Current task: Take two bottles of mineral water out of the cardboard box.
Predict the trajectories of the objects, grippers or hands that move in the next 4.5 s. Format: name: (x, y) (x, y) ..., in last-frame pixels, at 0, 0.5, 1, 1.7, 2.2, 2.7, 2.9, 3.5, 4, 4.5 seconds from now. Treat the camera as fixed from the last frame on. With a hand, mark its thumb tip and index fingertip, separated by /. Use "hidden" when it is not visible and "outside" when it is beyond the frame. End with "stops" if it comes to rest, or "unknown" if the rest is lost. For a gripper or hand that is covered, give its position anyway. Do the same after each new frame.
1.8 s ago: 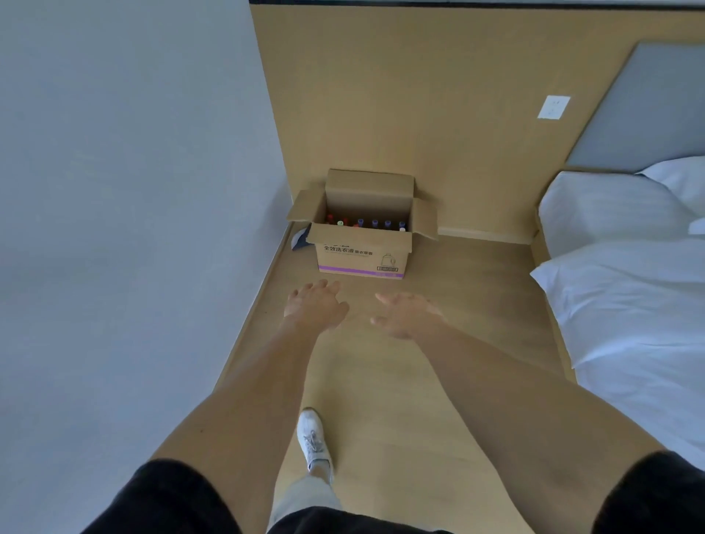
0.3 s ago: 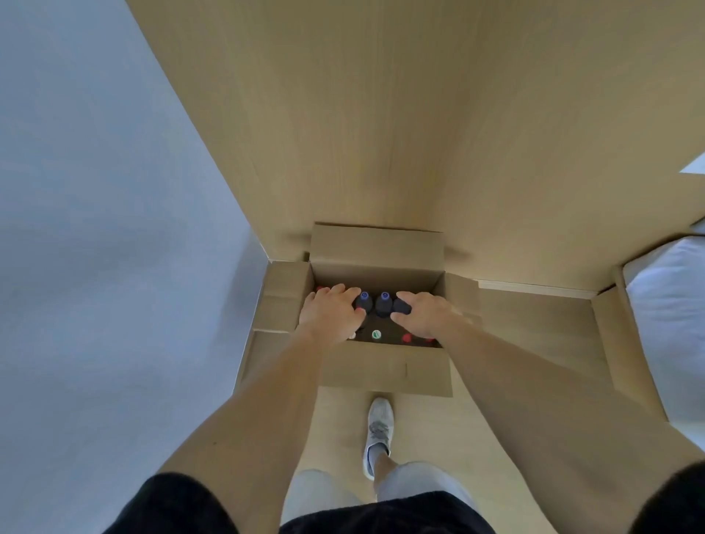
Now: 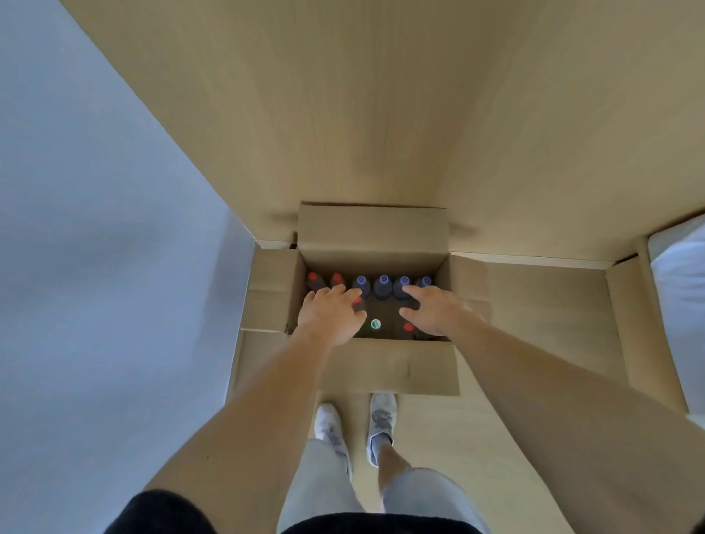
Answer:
green-label water bottle: hidden hidden hidden hidden (354, 322) (352, 327) (353, 327) (356, 315) (358, 286) (364, 266)
green-label water bottle: (376, 324) (376, 324) (376, 324) (376, 324) (376, 324) (375, 326) (374, 328) (376, 319) (381, 286) (389, 271)
left hand: (363, 310)/(357, 291) (368, 306)/(365, 292) (370, 316)/(369, 303) (383, 324)/(384, 307) (357, 333)/(359, 316) (347, 335)/(359, 319) (349, 335)/(359, 319) (358, 327)/(361, 312) (365, 270)/(365, 266) (378, 230)/(377, 250)
right hand: (398, 308)/(403, 285) (398, 314)/(403, 298) (398, 323)/(404, 309) (412, 321)/(417, 306) (389, 321)/(392, 307) (378, 334)/(373, 317) (378, 336)/(372, 320) (376, 331)/(371, 311) (378, 285)/(377, 276) (387, 243)/(389, 255)

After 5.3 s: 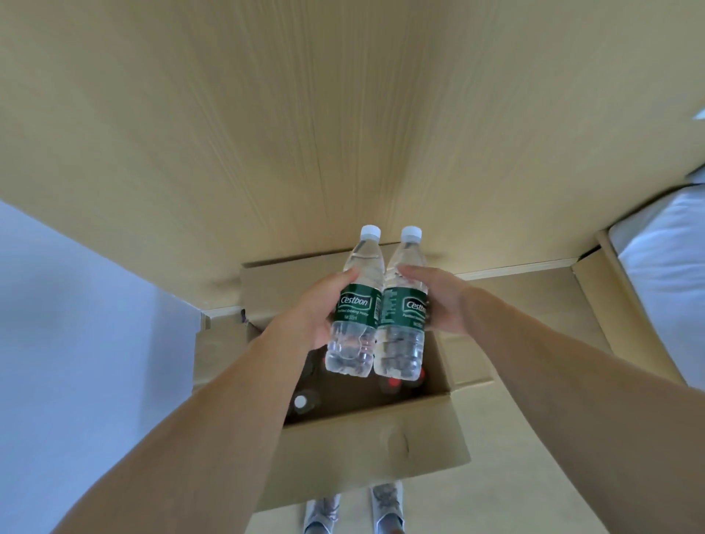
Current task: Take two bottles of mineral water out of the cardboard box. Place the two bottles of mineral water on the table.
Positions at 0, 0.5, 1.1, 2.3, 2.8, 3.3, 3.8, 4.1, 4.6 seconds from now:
green-label water bottle: (357, 305) (384, 284) (603, 411) hidden hidden hidden hidden hidden hidden
green-label water bottle: (403, 307) (444, 297) (701, 478) hidden hidden hidden hidden hidden hidden
left hand: (366, 273)/(371, 287) (404, 265)/(399, 265) (685, 429)/(624, 395) unknown
right hand: (390, 271)/(394, 280) (441, 264)/(442, 264) outside/(659, 392) unknown

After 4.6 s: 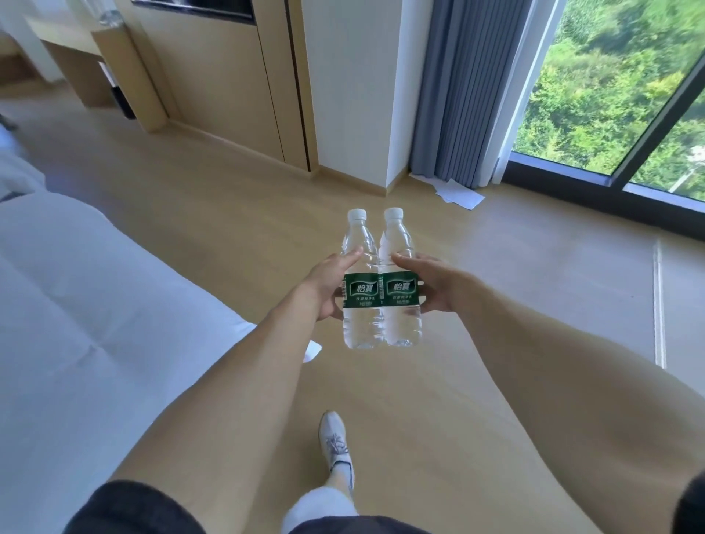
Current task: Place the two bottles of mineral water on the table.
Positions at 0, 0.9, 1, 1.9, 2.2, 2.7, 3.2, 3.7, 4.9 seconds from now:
green-label water bottle: (360, 286) (280, 153) (275, 147) (219, 114) (182, 105) (154, 104) (134, 90) (105, 87) (37, 61)
green-label water bottle: (399, 285) (305, 151) (298, 143) (237, 113) (201, 104) (171, 102) (148, 85) (118, 81) (49, 55)
left hand: (365, 248)/(368, 261) (284, 125)/(277, 142) (278, 120)/(271, 136) (217, 94)/(219, 110) (179, 86)/(180, 100) (148, 89)/(149, 99) (128, 76)/(130, 85) (99, 75)/(102, 83) (30, 49)/(34, 59)
right hand: (387, 257)/(390, 265) (295, 132)/(298, 143) (288, 126)/(290, 137) (226, 101)/(231, 113) (190, 93)/(195, 104) (160, 92)/(165, 103) (138, 76)/(144, 85) (106, 72)/(114, 83) (37, 46)/(45, 56)

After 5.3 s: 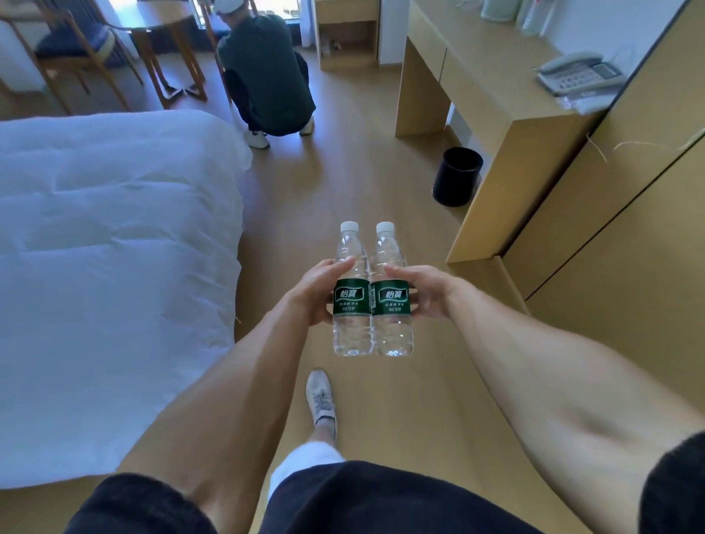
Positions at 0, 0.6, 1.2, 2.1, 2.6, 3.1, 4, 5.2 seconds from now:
green-label water bottle: (351, 295) (338, 173) (363, 102) (419, 33) (458, 15) (499, 5) (527, 7) outside
green-label water bottle: (391, 295) (362, 169) (383, 98) (428, 32) (463, 10) (508, 3) (534, 0) outside
left hand: (358, 261)/(353, 269) (340, 142)/(341, 153) (369, 76)/(369, 85) (431, 11)/(434, 24) outside/(476, 3) outside (526, 6)/outside outside
right hand: (379, 269)/(380, 280) (356, 147)/(358, 162) (382, 80)/(380, 92) (435, 22)/(435, 33) (473, 4)/(475, 15) outside/(521, 5) (528, 10)/(547, 4) outside

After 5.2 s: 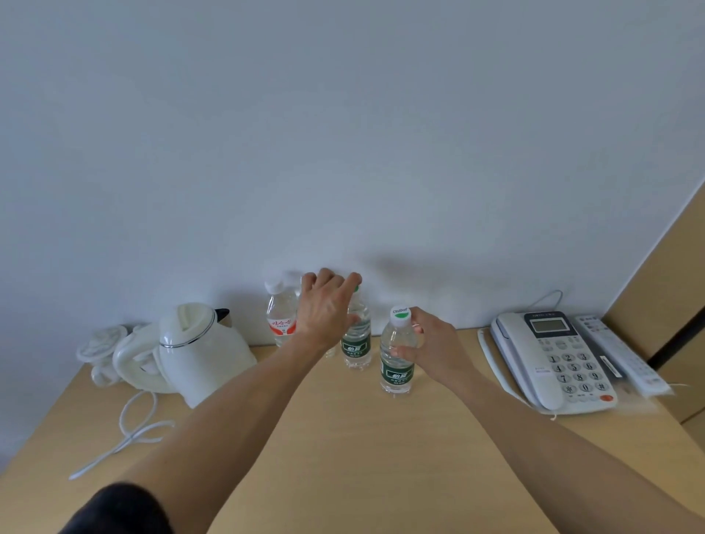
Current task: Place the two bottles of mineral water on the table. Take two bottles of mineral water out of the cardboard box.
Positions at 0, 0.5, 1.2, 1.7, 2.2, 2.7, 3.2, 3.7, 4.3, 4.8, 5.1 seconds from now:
green-label water bottle: (356, 333) (350, 321) (349, 318) (349, 318) (348, 318) (349, 319) (349, 317) (349, 317) (349, 317) (349, 317) hidden
green-label water bottle: (399, 356) (398, 356) (393, 329) (378, 313) (379, 312) (379, 313) (379, 314) (380, 311) (380, 311) (380, 311) hidden
left hand: (355, 322)/(351, 285) (338, 306)/(343, 274) (346, 308)/(346, 270) (336, 297)/(345, 269) (348, 282)/(344, 269) (346, 282)/(342, 268) (349, 275)/(340, 256) (344, 249)/(332, 244) (495, 290)/(488, 276) outside outside
right hand: (390, 352)/(398, 318) (392, 351)/(399, 319) (386, 323)/(396, 295) (374, 308)/(384, 287) (374, 306)/(386, 282) (374, 306)/(386, 283) (378, 305)/(389, 280) (409, 258)/(414, 249) (545, 309)/(557, 293) outside outside

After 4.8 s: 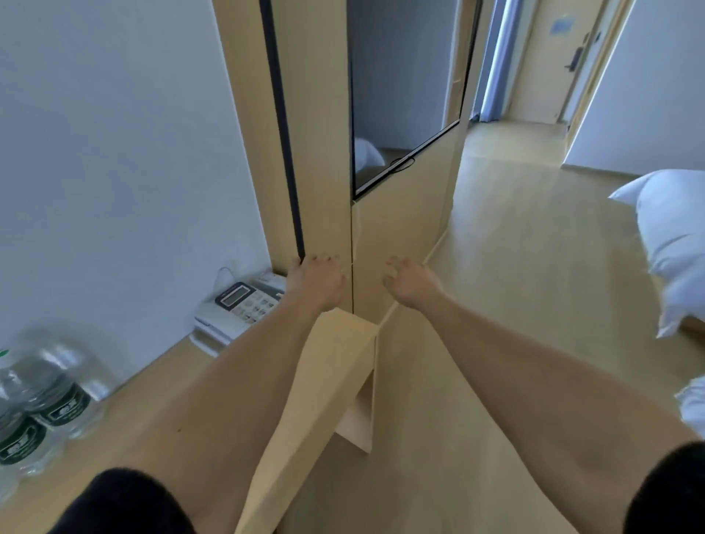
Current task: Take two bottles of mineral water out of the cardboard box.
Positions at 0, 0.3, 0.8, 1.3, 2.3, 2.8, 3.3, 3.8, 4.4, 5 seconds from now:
left hand: (340, 272)/(334, 271) (473, 279)/(463, 262) (604, 282)/(594, 268) (615, 237)/(607, 228) (622, 180)/(615, 176) (616, 165)/(610, 161) (596, 145)/(593, 143) (590, 138)/(587, 136) (600, 124)/(596, 123) (600, 116)/(598, 116)
right hand: (382, 274)/(389, 263) (511, 286)/(516, 275) (672, 295)/(680, 285) (667, 252)/(679, 249) (648, 189)/(658, 186) (634, 172)/(640, 170) (613, 150)/(620, 150) (607, 141)/(614, 140) (614, 129)/(619, 129) (616, 116)/(621, 117)

